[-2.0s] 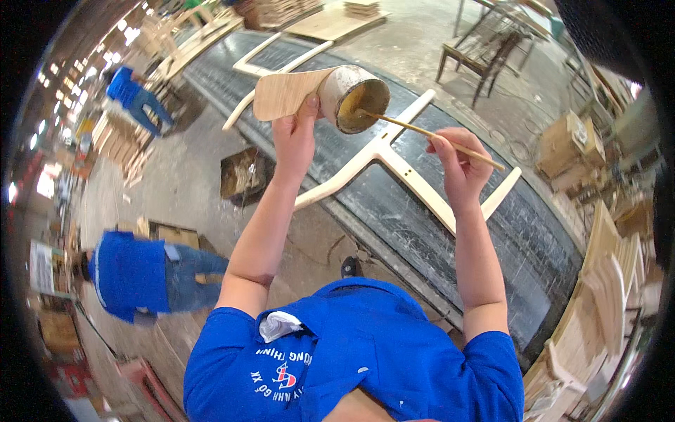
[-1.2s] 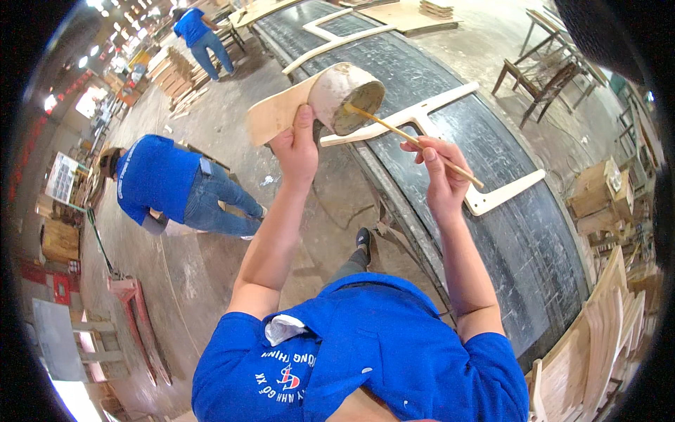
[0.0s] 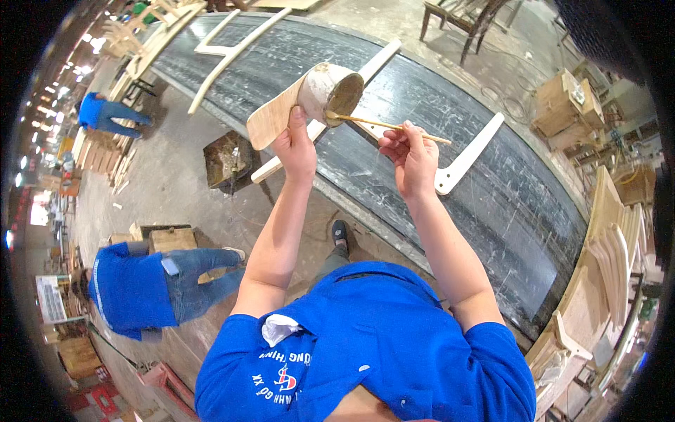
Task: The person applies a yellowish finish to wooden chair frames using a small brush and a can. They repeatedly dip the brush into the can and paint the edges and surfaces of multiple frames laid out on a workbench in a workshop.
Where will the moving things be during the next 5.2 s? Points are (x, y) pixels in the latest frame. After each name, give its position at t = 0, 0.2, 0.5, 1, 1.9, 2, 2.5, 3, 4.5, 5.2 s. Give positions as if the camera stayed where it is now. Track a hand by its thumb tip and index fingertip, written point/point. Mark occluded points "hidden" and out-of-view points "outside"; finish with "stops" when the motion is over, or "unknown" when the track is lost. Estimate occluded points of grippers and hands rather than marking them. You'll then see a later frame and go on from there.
wooden-handled can of dark yellow glue: (329, 94) (331, 92) (353, 108) (333, 133) (319, 158) (321, 159) (321, 165) (324, 166) (324, 223) (240, 269)
thin wooden applicator stick: (390, 127) (381, 113) (396, 118) (395, 106) (383, 104) (383, 103) (381, 107) (381, 109) (386, 102) (252, 205)
left hand: (296, 110)/(298, 98) (300, 98)/(308, 93) (330, 109)/(339, 109) (313, 135)/(320, 139) (300, 161)/(308, 163) (301, 161)/(309, 163) (301, 167)/(308, 169) (304, 169)/(312, 170) (306, 231)/(310, 228) (221, 281)/(227, 274)
right hand: (410, 123)/(401, 128) (401, 111)/(394, 115) (408, 117)/(405, 118) (394, 102)/(397, 109) (378, 102)/(386, 106) (379, 101)/(387, 105) (377, 105)/(386, 108) (375, 108)/(383, 111) (391, 105)/(388, 106) (256, 189)/(260, 193)

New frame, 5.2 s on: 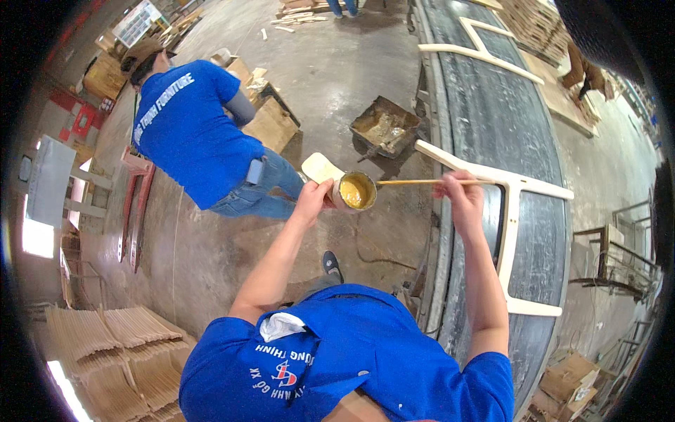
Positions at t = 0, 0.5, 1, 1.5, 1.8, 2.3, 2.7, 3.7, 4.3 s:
wooden-handled can of dark yellow glue: (353, 192) (241, 207) (174, 282) (139, 289) (135, 265) (114, 219) (155, 197) (296, 95) (256, 84)
thin wooden applicator stick: (435, 181) (275, 195) (175, 255) (134, 269) (129, 249) (131, 187) (174, 204) (409, 173) (355, 76)
left hand: (330, 180)/(338, 182) (221, 205)/(229, 209) (161, 279)/(167, 275) (131, 286)/(137, 283) (129, 259)/(135, 255) (110, 219)/(114, 214) (153, 185)/(163, 184) (286, 104)/(293, 105) (253, 107)/(258, 108)
right hand: (451, 180)/(447, 184) (276, 194)/(279, 192) (175, 253)/(177, 252) (136, 266)/(134, 268) (134, 242)/(131, 242) (130, 185)/(132, 184) (175, 233)/(168, 229) (417, 194)/(408, 192) (366, 68)/(359, 70)

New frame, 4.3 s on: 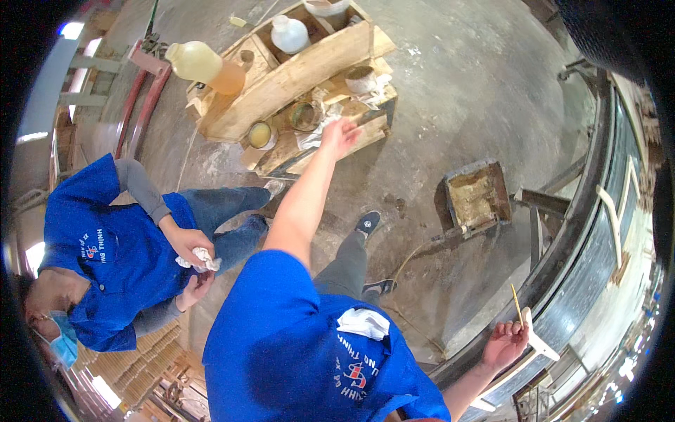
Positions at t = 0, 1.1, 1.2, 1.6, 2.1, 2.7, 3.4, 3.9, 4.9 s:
wooden-handled can of pale yellow glue: (260, 135) (245, 158) (250, 161) (395, 286) (451, 410) (491, 403) (501, 402) (505, 400) (491, 382)
thin wooden applicator stick: (518, 307) (489, 302) (483, 316) outside outside outside outside (492, 417) (509, 406)
left hand: (340, 118)/(346, 122) (236, 161)/(237, 157) (236, 164)/(240, 159) (386, 266)/(394, 264) (460, 401)/(457, 403) (499, 392)/(496, 393) (507, 392)/(505, 392) (511, 390)/(510, 390) (494, 370)/(493, 369)
right hand: (529, 331)/(525, 326) (505, 327)/(500, 321) (498, 341)/(493, 335) outside outside outside outside (492, 421)/(489, 421) (511, 405)/(509, 406)

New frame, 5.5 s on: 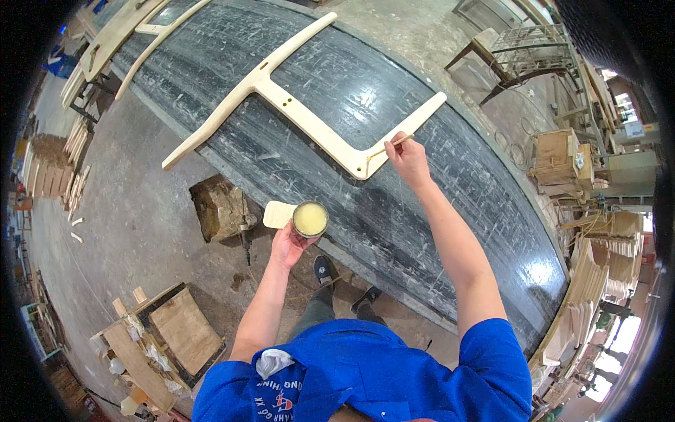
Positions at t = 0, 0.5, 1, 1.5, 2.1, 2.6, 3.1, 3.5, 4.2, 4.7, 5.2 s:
wooden-handled can of pale yellow glue: (309, 220) (311, 220) (316, 223) (341, 247) (402, 330) (403, 389) (406, 418) (479, 408) (531, 363) (533, 343) (473, 419)
thin wooden applicator stick: (390, 147) (382, 144) (395, 146) (431, 248) (468, 388) outside outside outside (557, 399) (566, 352) hidden
left hand: (290, 218)/(303, 213) (291, 219)/(305, 213) (298, 221)/(310, 213) (318, 241)/(332, 234) (384, 338)/(391, 325) (388, 395)/(393, 384) (400, 421)/(406, 411) (488, 406)/(488, 399) (538, 360)/(536, 358) (536, 341)/(534, 338) outside/(469, 420)
right hand: (385, 143)/(392, 145) (381, 143)/(387, 144) (399, 146)/(398, 146) (433, 250)/(427, 246) (464, 393)/(469, 385) outside outside outside (555, 400)/(556, 400) (575, 354)/(576, 350) (593, 302)/(591, 300)

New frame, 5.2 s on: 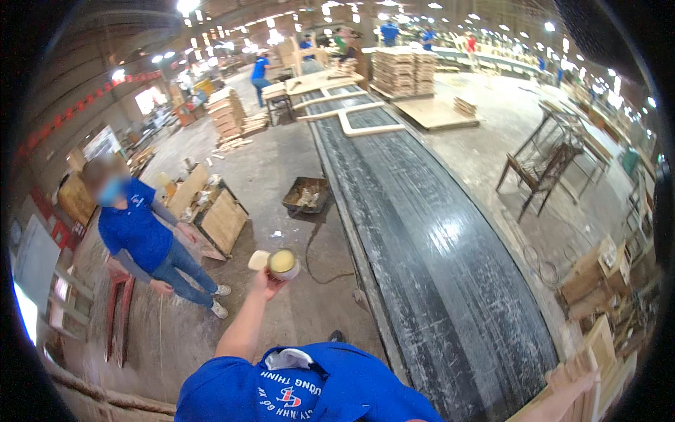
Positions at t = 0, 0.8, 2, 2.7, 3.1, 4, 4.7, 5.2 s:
wooden-handled can of pale yellow glue: (283, 265) (239, 290) (216, 301) (219, 316) (264, 292) (300, 256) (282, 271) (354, 298)
thin wooden applicator stick: hidden hidden hidden hidden hidden (415, 377) (435, 348) (464, 410)
pale wooden chair side frame: hidden hidden (556, 316) (432, 240) (450, 256) (453, 262) (464, 244) (463, 282)
left hand: (270, 261)/(280, 260) (225, 289)/(235, 288) (209, 295)/(218, 294) (211, 311)/(220, 309) (251, 286)/(262, 287) (297, 248)/(308, 253) (274, 261)/(286, 266) (347, 283)/(361, 289)
right hand: (590, 352)/(586, 356) (571, 325)/(571, 330) (538, 373)/(558, 356) (451, 266)/(463, 272) (498, 329)/(484, 325) (409, 360)/(416, 368) (427, 335)/(451, 335) (457, 414)/(458, 418)

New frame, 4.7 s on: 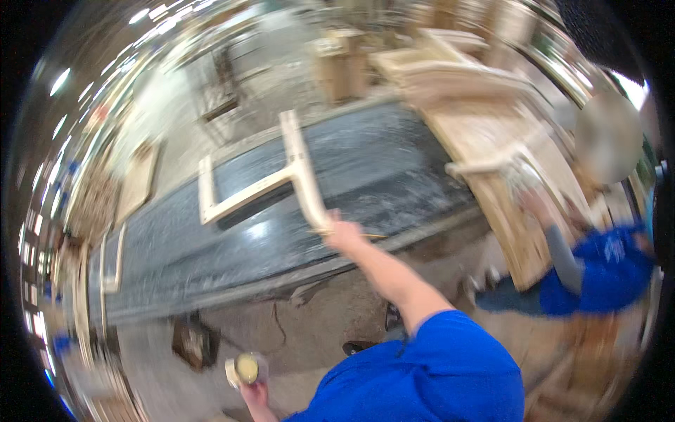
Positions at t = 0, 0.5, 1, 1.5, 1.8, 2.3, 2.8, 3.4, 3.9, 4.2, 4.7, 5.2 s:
wooden-handled can of pale yellow glue: (250, 368) (282, 301) (278, 255) (249, 248) (243, 238) (240, 223) (234, 239) (234, 267) (235, 270) (237, 272) (239, 256) (259, 216)
thin wooden applicator stick: (346, 233) (412, 208) (307, 222) (240, 218) (248, 203) (259, 202) (246, 185) (234, 198) (232, 190) (231, 195) (235, 197) (269, 183)
pale wooden chair side frame: (258, 188) (292, 199) stops
left hand: (239, 373)/(245, 363) (266, 306)/(274, 294) (257, 257)/(268, 255) (232, 252)/(241, 248) (226, 245)/(235, 240) (225, 231)/(233, 226) (222, 247)/(231, 242) (221, 273)/(229, 267) (223, 276)/(230, 270) (224, 276)/(232, 270) (225, 262)/(233, 258) (243, 223)/(250, 220)
right hand: (331, 239)/(337, 217) (415, 213)/(420, 213) (303, 222)/(305, 222) (234, 223)/(240, 223) (245, 200)/(247, 203) (261, 194)/(262, 200) (244, 182)/(248, 185) (230, 201)/(236, 199) (228, 193)/(234, 191) (229, 199)/(234, 196) (235, 199)/(234, 196) (264, 182)/(268, 186)

